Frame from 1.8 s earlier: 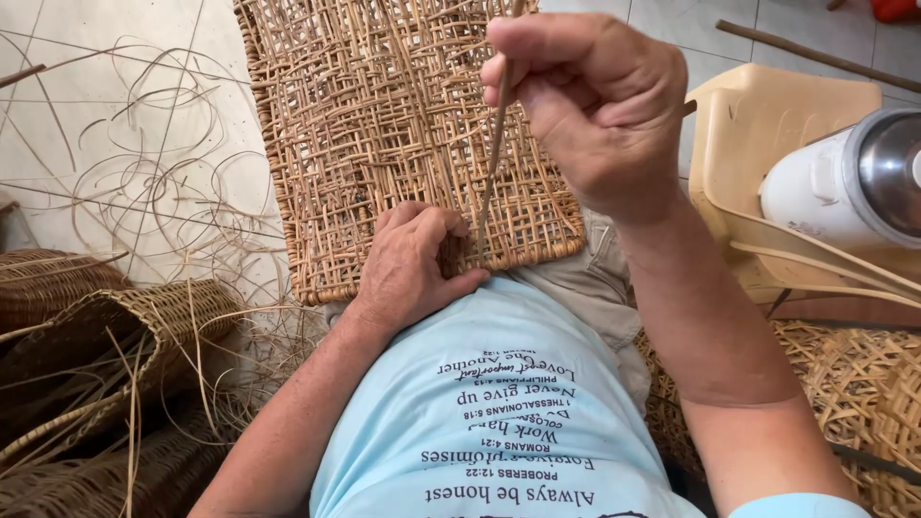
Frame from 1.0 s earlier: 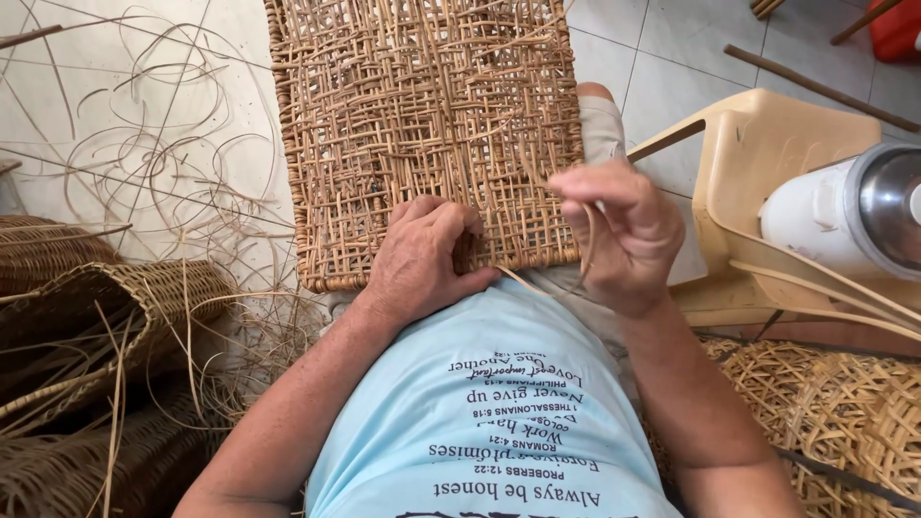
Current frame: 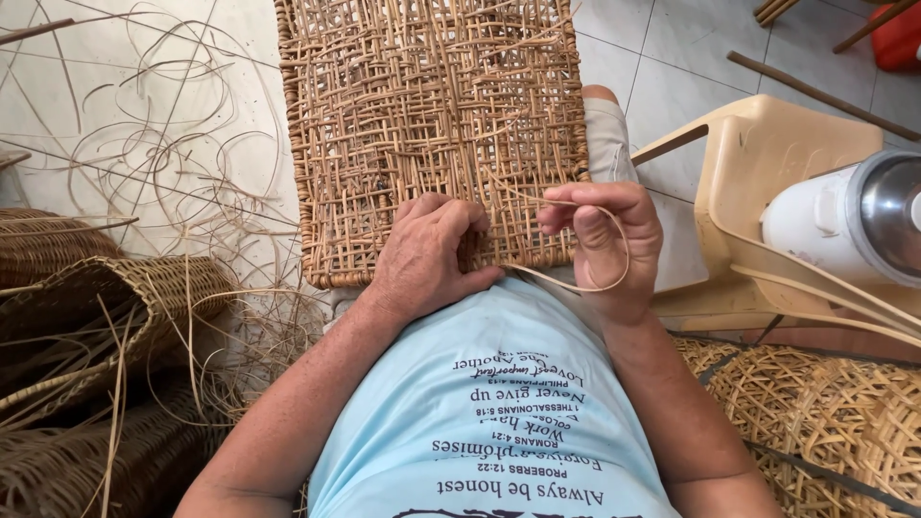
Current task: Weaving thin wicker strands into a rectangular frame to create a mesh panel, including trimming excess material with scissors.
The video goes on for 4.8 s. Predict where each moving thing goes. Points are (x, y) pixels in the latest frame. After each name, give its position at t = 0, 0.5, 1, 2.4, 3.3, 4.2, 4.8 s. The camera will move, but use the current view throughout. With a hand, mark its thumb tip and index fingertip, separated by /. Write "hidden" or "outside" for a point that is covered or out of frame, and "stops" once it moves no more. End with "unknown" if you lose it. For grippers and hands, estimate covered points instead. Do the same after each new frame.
thin wicker strand: (626, 252) (600, 266) (581, 243) (535, 332) (533, 334) (539, 335) (523, 342)
right hand: (588, 204)/(578, 196) (565, 233)/(560, 229) (542, 205)/(535, 200) (513, 272)/(502, 275) (510, 278)/(495, 281) (501, 283)/(505, 289) (495, 286)/(498, 288)

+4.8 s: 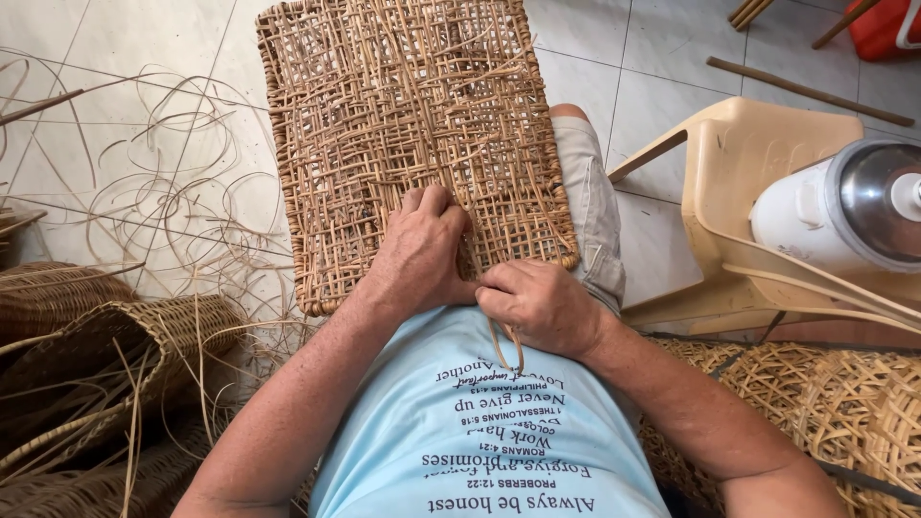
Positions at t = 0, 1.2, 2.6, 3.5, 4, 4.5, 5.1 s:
thin wicker strand: (507, 353) (502, 348) (486, 294) (483, 288) (479, 113) (448, 116) (439, 113)
left hand: (477, 291)/(459, 237) (473, 288)/(458, 233) (477, 291)/(451, 225) (476, 289)/(450, 223) (478, 288)/(448, 221) (480, 291)/(470, 249) (487, 296)/(472, 251)
right hand: (475, 301)/(480, 302) (478, 288)/(473, 295) (484, 184)/(473, 176) (463, 181)/(468, 186) (499, 12)/(504, 31) outside/(445, 17) (454, 5)/(434, 22)

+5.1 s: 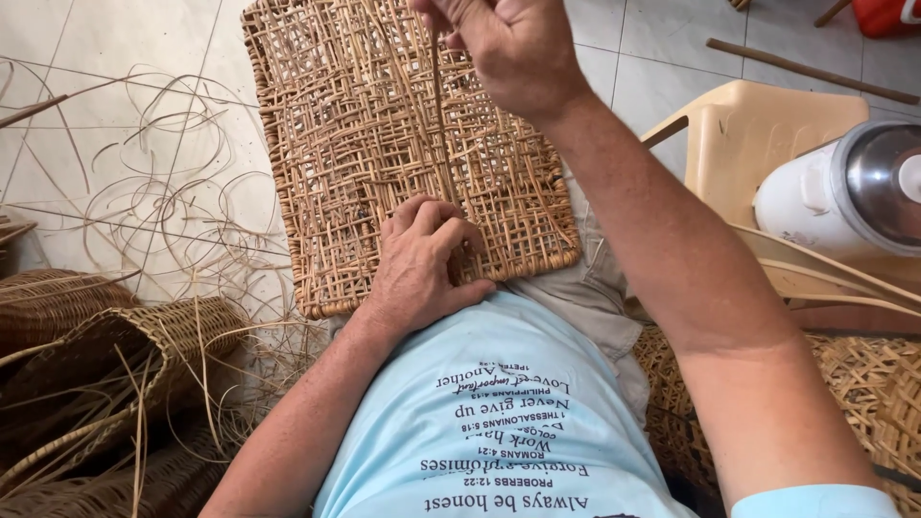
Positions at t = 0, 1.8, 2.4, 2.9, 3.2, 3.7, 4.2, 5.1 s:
thin wicker strand: (439, 108) (464, 110) (459, 107) (491, 120) (487, 116) (501, 115) (566, 204) (556, 228)
left hand: (492, 293)/(476, 248) (493, 289)/(476, 242) (493, 288)/(477, 253) (493, 276)/(477, 249) (493, 275)/(466, 229) (496, 277)/(466, 211) (481, 278)/(460, 190) (496, 270)/(457, 179)
right hand: outside/(431, 12) outside/(476, 39) (465, 2)/(446, 24) outside/(488, 22) (500, 45)/(491, 5) (493, 81)/(485, 52) (551, 149)/(527, 119) (546, 177)/(516, 144)

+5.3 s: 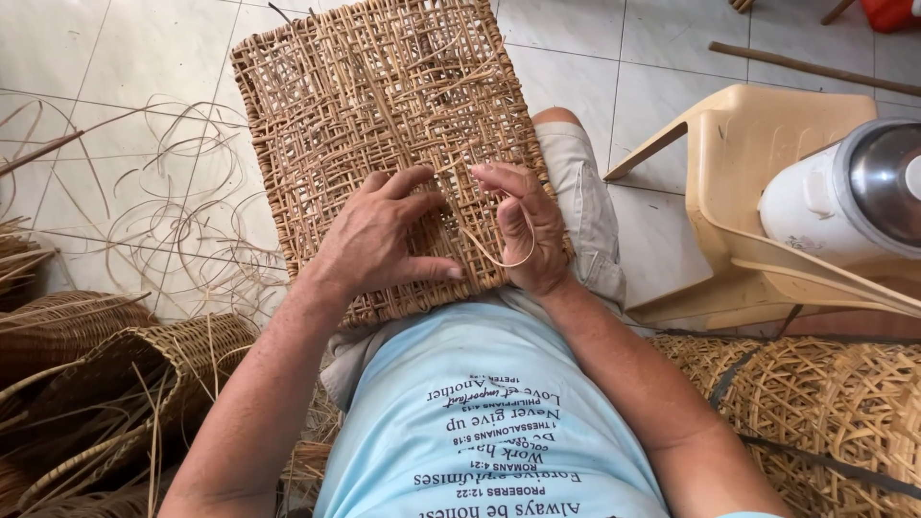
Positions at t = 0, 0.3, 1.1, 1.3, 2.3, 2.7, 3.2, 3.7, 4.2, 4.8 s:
thin wicker strand: (527, 252) (526, 248) (524, 247) (524, 246) (516, 233) (508, 214) (501, 205) (497, 237) (496, 235) (479, 250)
left hand: (471, 281)/(445, 202) (446, 210)/(432, 182) (433, 176)/(419, 152) (433, 172)/(418, 140) (419, 197)/(429, 185) (419, 201)/(424, 193) (414, 201)/(428, 188) (413, 185)/(429, 190) (414, 193)/(436, 195) (420, 191)/(430, 199)
right hand: (508, 204)/(479, 167) (503, 202)/(473, 168) (499, 201)/(471, 170) (497, 199)/(470, 169) (474, 191)/(458, 171) (467, 180)/(452, 172) (453, 191)/(448, 189) (454, 210)/(450, 210) (450, 208)/(447, 207) (451, 220)/(451, 223)

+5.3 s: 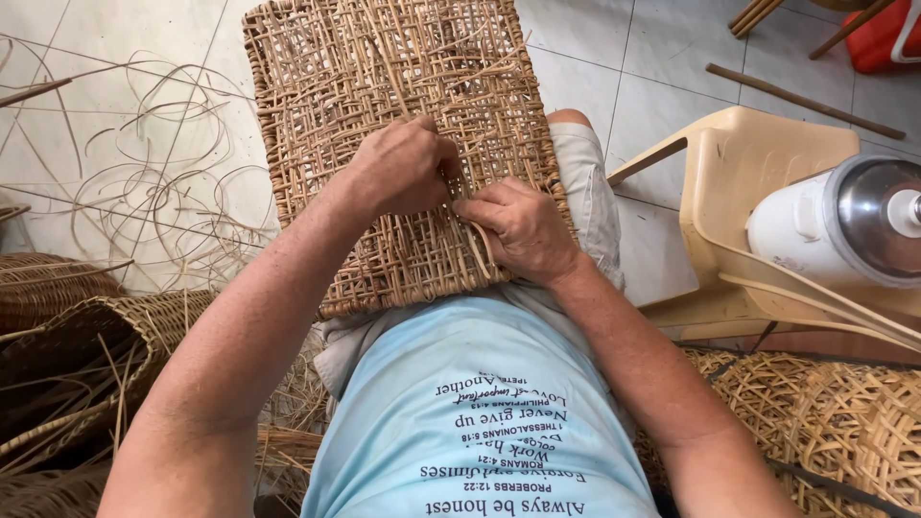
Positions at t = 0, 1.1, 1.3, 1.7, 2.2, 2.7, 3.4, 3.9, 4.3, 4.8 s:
thin wicker strand: (482, 248) (453, 107) (446, 76) (443, 67) (473, 55) (467, 69) (445, 79) (478, 55) (470, 104) (466, 100)
right hand: (463, 215)/(460, 216) (464, 219)/(454, 186) (476, 187)/(465, 172) (456, 80)/(449, 50) (455, 94)/(450, 101) (461, 67)/(479, 54) (456, 71)/(428, 56) (509, 59)/(471, 52) (509, 55)/(499, 73) (494, 58)/(478, 70)

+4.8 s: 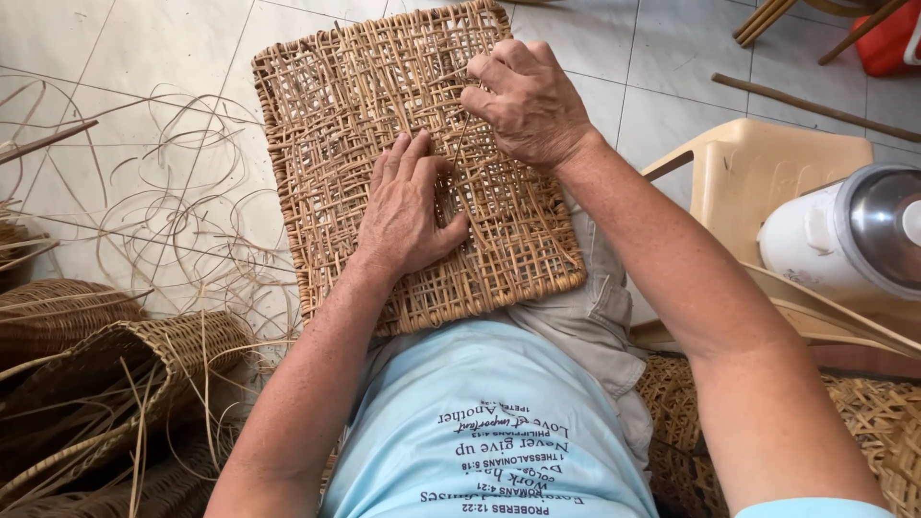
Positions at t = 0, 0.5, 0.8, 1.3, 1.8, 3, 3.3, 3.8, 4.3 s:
thin wicker strand: (468, 129) (463, 135) (483, 198) (475, 191) (474, 181) (476, 195) stops
left hand: (462, 217)/(449, 167) (466, 218)/(449, 160) (465, 219)/(448, 154) (465, 214)/(443, 182) (465, 213)/(441, 184) (472, 215)/(447, 165) (470, 217)/(432, 183) (468, 215)/(446, 174) (467, 215)/(447, 168)
right hand: (494, 89)/(479, 101) (462, 103)/(447, 92) (471, 141)/(454, 130) (468, 151)/(458, 146) (462, 152)/(451, 150) (460, 185)/(452, 179) stops

